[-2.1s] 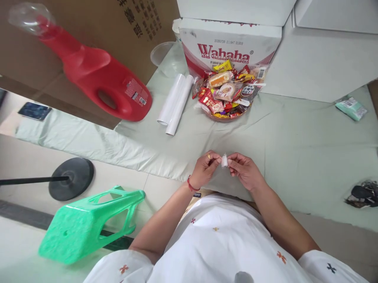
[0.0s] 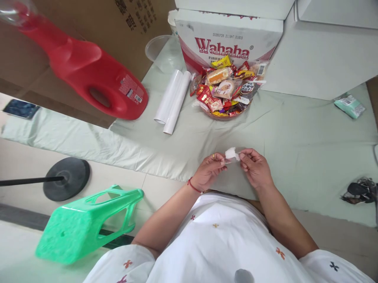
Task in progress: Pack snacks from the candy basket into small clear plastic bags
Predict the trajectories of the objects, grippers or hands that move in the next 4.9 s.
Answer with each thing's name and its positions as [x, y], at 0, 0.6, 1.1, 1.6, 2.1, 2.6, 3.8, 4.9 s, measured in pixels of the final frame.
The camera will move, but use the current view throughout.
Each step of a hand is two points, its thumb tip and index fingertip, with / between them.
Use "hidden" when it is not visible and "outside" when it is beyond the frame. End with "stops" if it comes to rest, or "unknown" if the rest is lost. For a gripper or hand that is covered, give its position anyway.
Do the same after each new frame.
clear plastic bag: [232, 155] [230, 160] [230, 158] [232, 159] [234, 163] [228, 165] [232, 164] [236, 167]
left hand: [226, 163]/[223, 163] [222, 166]/[218, 167] [213, 161]/[210, 162] [209, 162]/[204, 163] [207, 160]/[201, 162] [213, 167]/[205, 167] [233, 162]/[227, 166] [228, 149]/[224, 154]
right hand: [239, 155]/[240, 155] [234, 158]/[233, 157] [248, 153]/[249, 152] [274, 151]/[275, 141] [256, 164]/[255, 165] [253, 159]/[250, 156] [240, 153]/[238, 159] [243, 156]/[240, 159]

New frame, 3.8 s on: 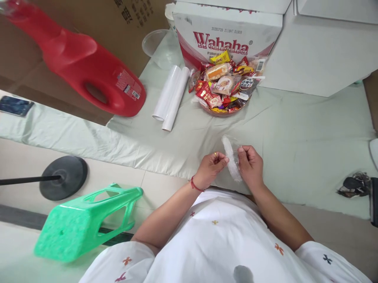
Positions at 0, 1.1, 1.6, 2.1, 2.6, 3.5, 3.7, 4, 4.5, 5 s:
clear plastic bag: [232, 160] [235, 162] [240, 153] [234, 153] [234, 152] [235, 153] [236, 159] [232, 159] stops
left hand: [232, 158]/[226, 162] [227, 145]/[224, 150] [216, 141]/[212, 146] [210, 128]/[208, 133] [206, 125]/[202, 133] [223, 164]/[217, 168] [213, 177]/[206, 181] [211, 163]/[213, 161] [225, 164]/[218, 144] [225, 170]/[216, 145]
right hand: [239, 149]/[237, 155] [242, 151]/[240, 155] [259, 145]/[256, 151] [257, 150]/[253, 153] [264, 141]/[265, 146] [263, 141]/[264, 144] [264, 140]/[265, 145] [256, 140]/[257, 144] [252, 167]/[253, 162] [251, 140]/[252, 134]

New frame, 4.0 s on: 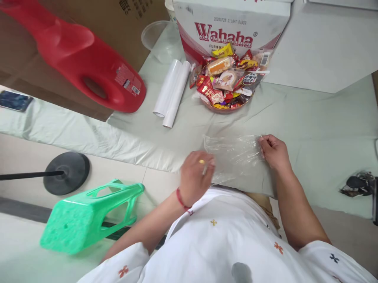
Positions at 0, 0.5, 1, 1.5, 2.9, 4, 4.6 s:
clear plastic bag: [233, 156] [232, 157] [235, 158] [235, 157] [231, 159] [225, 148] [220, 147]
dark snack packet with white label: [250, 79] [250, 79] [250, 79] [250, 79] [227, 153] [229, 151] [227, 147]
left hand: [212, 161]/[214, 159] [226, 161]/[219, 141] [225, 168]/[217, 142] [224, 169]/[216, 143] [222, 167]/[211, 141] [200, 152]/[197, 146] [229, 162]/[238, 153]
right hand: [258, 137]/[259, 142] [253, 165]/[254, 160] [253, 137]/[254, 131] [267, 101]/[269, 97] [239, 167]/[229, 160] [246, 134]/[243, 130] [229, 140]/[227, 142]

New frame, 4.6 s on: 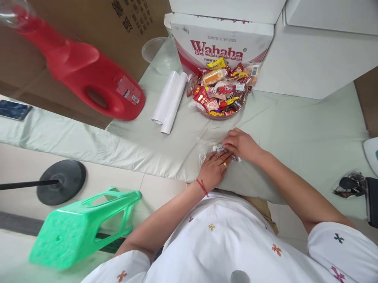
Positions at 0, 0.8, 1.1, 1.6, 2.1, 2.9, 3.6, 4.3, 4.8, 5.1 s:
clear plastic bag: [216, 152] [226, 158] [222, 163] [221, 164] [227, 161] [236, 157] [229, 162] [236, 156] [269, 178] hidden
dark snack packet with white label: [223, 152] [225, 158] [224, 161] [225, 161] [226, 161] [233, 160] [229, 163] [236, 157] [271, 179] hidden
left hand: [225, 166]/[234, 158] [208, 155]/[216, 147] [200, 177]/[209, 171] [206, 187]/[208, 173] [205, 175]/[213, 174] [233, 157]/[232, 147] [226, 165]/[234, 152] [232, 152]/[230, 160] [226, 160]/[221, 168] [217, 162]/[212, 167]
right hand: [224, 145]/[223, 147] [230, 160]/[221, 160] [237, 168]/[230, 162] [241, 161]/[234, 151] [235, 172]/[228, 162] [244, 148]/[247, 145] [228, 174]/[225, 162] [239, 160]/[235, 162] [275, 179]/[276, 178] unknown

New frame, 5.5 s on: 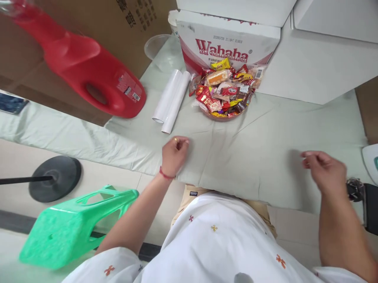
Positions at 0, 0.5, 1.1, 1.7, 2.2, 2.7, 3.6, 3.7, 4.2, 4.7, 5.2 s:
clear plastic bag: [196, 103] [196, 103] [198, 107] [222, 154] [223, 157] [221, 158] [230, 154] [231, 152] [227, 159] [236, 171] [235, 175]
left hand: [189, 142]/[189, 142] [191, 113]/[190, 116] [196, 113]/[194, 112] [212, 157]/[205, 159] [206, 153]/[201, 156] [208, 154]/[204, 158] [206, 147]/[205, 154] [209, 147]/[213, 156] [228, 158]/[225, 163] [239, 174]/[235, 177] [236, 175]/[232, 178]
right hand: [308, 153]/[303, 155] [291, 169]/[287, 169] [263, 171]/[259, 171] [229, 165]/[230, 146] [243, 159]/[244, 165] [226, 169]/[232, 151] [258, 163]/[256, 173] [257, 163]/[253, 172] [254, 169]/[250, 178] [246, 166]/[244, 165] [240, 165]/[239, 169]

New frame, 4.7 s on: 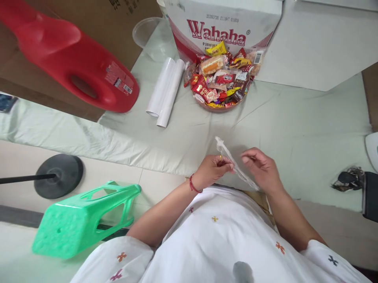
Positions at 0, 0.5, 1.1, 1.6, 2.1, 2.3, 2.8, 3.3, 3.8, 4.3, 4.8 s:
clear plastic bag: [234, 163] [232, 167] [232, 168] [232, 164] [227, 160] [227, 157] [225, 156] [228, 150] [228, 158] [229, 164] [230, 159]
left hand: [237, 165]/[233, 169] [234, 167]/[230, 170] [234, 171]/[228, 175] [231, 168]/[225, 172] [221, 153]/[222, 161] [216, 152]/[218, 159] [216, 149]/[216, 156] [231, 158]/[223, 166] [225, 153]/[220, 160] [222, 151]/[222, 160] [223, 154]/[224, 162]
right hand: [244, 157]/[242, 157] [238, 156]/[237, 161] [235, 156]/[235, 161] [235, 156]/[236, 164] [232, 158]/[235, 165] [236, 155]/[238, 163] [226, 158]/[226, 163] [233, 151]/[234, 157] [231, 165]/[232, 167] [232, 173]/[232, 176] [231, 178]/[231, 177]

